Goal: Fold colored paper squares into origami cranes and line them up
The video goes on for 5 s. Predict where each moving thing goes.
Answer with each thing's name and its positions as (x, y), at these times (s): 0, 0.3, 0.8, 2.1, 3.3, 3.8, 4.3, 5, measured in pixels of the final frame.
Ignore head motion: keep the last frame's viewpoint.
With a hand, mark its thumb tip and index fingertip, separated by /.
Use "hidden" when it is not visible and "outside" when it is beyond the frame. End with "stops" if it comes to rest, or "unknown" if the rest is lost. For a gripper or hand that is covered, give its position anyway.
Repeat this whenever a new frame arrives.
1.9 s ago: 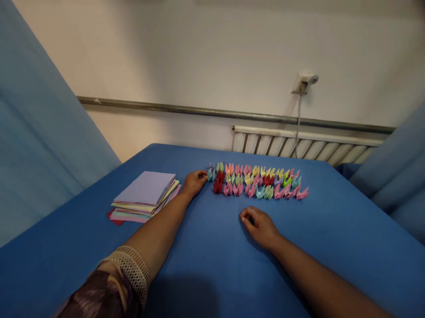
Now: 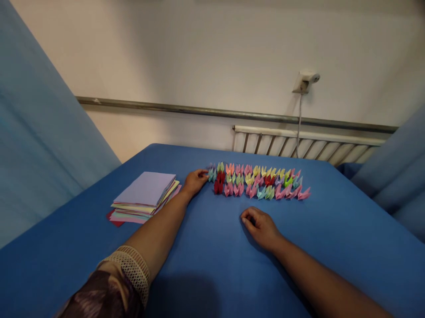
light blue origami crane: (212, 176) (211, 176) (211, 176) (227, 181) (212, 176) (211, 176) (211, 176) (215, 176)
left hand: (209, 176)/(209, 173) (209, 176)/(209, 177) (209, 176)/(209, 173) (228, 185)/(233, 181) (209, 176)/(209, 176) (208, 176)/(209, 177) (208, 177)/(207, 172) (193, 179)/(191, 174)

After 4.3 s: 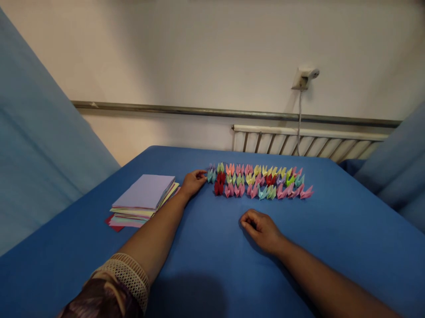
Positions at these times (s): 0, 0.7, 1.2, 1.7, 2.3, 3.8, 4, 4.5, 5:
lavender paper square: (144, 190) (144, 190) (145, 184) (147, 183) (146, 172) (244, 221) (245, 225) (245, 229) (240, 222)
left hand: (208, 178)/(207, 173) (192, 181)/(190, 176) (159, 191)/(156, 196) (162, 192)/(155, 196) (148, 177)/(145, 175) (224, 218)/(224, 197) (221, 218)/(226, 193) (231, 241)/(240, 241) (234, 233)/(232, 227)
right hand: (244, 224)/(243, 227) (244, 222)/(243, 224) (245, 221)/(245, 224) (245, 221)/(244, 224) (245, 221)/(245, 225) (254, 206)/(256, 207) (255, 206)/(256, 206) (255, 204)/(254, 199) (251, 229)/(253, 231)

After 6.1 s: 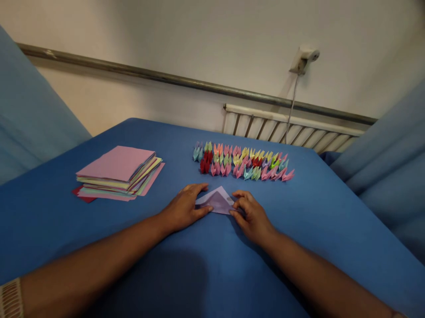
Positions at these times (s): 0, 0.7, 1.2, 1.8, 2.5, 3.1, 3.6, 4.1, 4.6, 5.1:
lavender paper square: (218, 201) (222, 202) (221, 200) (222, 202) (225, 200) (223, 195) (225, 207) (226, 210) (231, 202) (222, 209)
left hand: (212, 209)/(210, 187) (208, 198)/(209, 189) (203, 200)/(205, 200) (205, 205)/(212, 198) (206, 214)/(210, 212) (211, 201)/(208, 180) (214, 207)/(211, 209) (214, 208)/(209, 214) (209, 198)/(203, 210) (215, 203)/(209, 211)
right hand: (234, 211)/(233, 211) (243, 214)/(238, 212) (242, 207)/(239, 194) (238, 214)/(227, 208) (235, 208)/(234, 188) (237, 204)/(237, 204) (233, 208)/(238, 215) (234, 205)/(240, 215) (241, 198)/(244, 208) (227, 212)/(232, 216)

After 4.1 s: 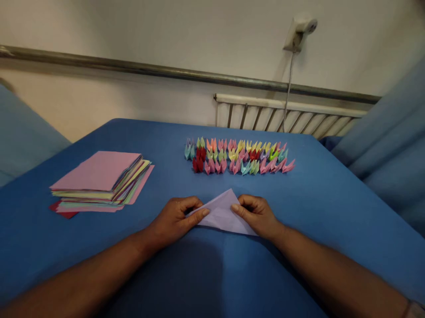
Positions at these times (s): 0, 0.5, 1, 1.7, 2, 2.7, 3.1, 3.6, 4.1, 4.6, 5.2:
lavender paper square: (223, 213) (228, 203) (219, 212) (223, 193) (221, 192) stops
left hand: (209, 213)/(205, 218) (203, 203)/(197, 215) (210, 207)/(205, 215) (216, 192)/(211, 196) (212, 193)/(212, 185) (220, 252)/(207, 207) (214, 245)/(199, 205) (227, 246)/(219, 204) (221, 240)/(208, 199) (225, 254)/(216, 209) (222, 247)/(212, 207)
right hand: (232, 207)/(239, 217) (238, 198)/(243, 208) (224, 215)/(230, 218) (235, 202)/(230, 192) (221, 226)/(216, 203) (225, 224)/(221, 204) (241, 216)/(242, 213) (223, 224)/(219, 204) (226, 219)/(225, 204) (236, 216)/(237, 212) (220, 224)/(220, 198)

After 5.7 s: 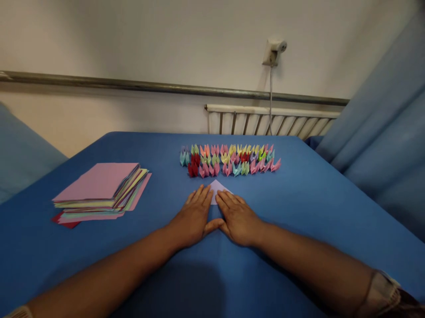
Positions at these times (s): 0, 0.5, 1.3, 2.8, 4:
lavender paper square: (215, 192) (219, 193) (215, 194) (216, 204) (219, 210)
left hand: (226, 225)/(217, 193) (228, 209)/(222, 187) (201, 214)/(192, 202) (194, 204)/(199, 186) (205, 219)/(210, 217)
right hand: (216, 223)/(216, 197) (214, 222)/(219, 194) (231, 215)/(235, 209) (230, 202)/(229, 185) (224, 235)/(217, 203)

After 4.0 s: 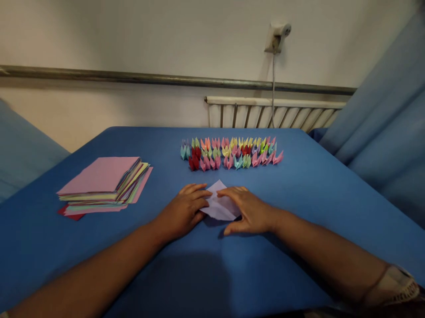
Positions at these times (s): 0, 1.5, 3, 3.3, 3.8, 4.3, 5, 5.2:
lavender paper square: (219, 202) (220, 196) (214, 197) (217, 187) (211, 187) (209, 188) (215, 186) (217, 187)
left hand: (206, 211)/(211, 209) (208, 207)/(214, 204) (210, 201)/(207, 204) (204, 193)/(202, 193) (197, 192)/(198, 181) (225, 244)/(217, 204) (222, 233)/(217, 198) (220, 233)/(214, 198)
right hand: (224, 226)/(217, 195) (231, 202)/(235, 192) (226, 199)/(231, 205) (231, 189)/(232, 186) (218, 214)/(213, 197) (219, 214)/(214, 197) (223, 211)/(219, 198) (237, 208)/(234, 202)

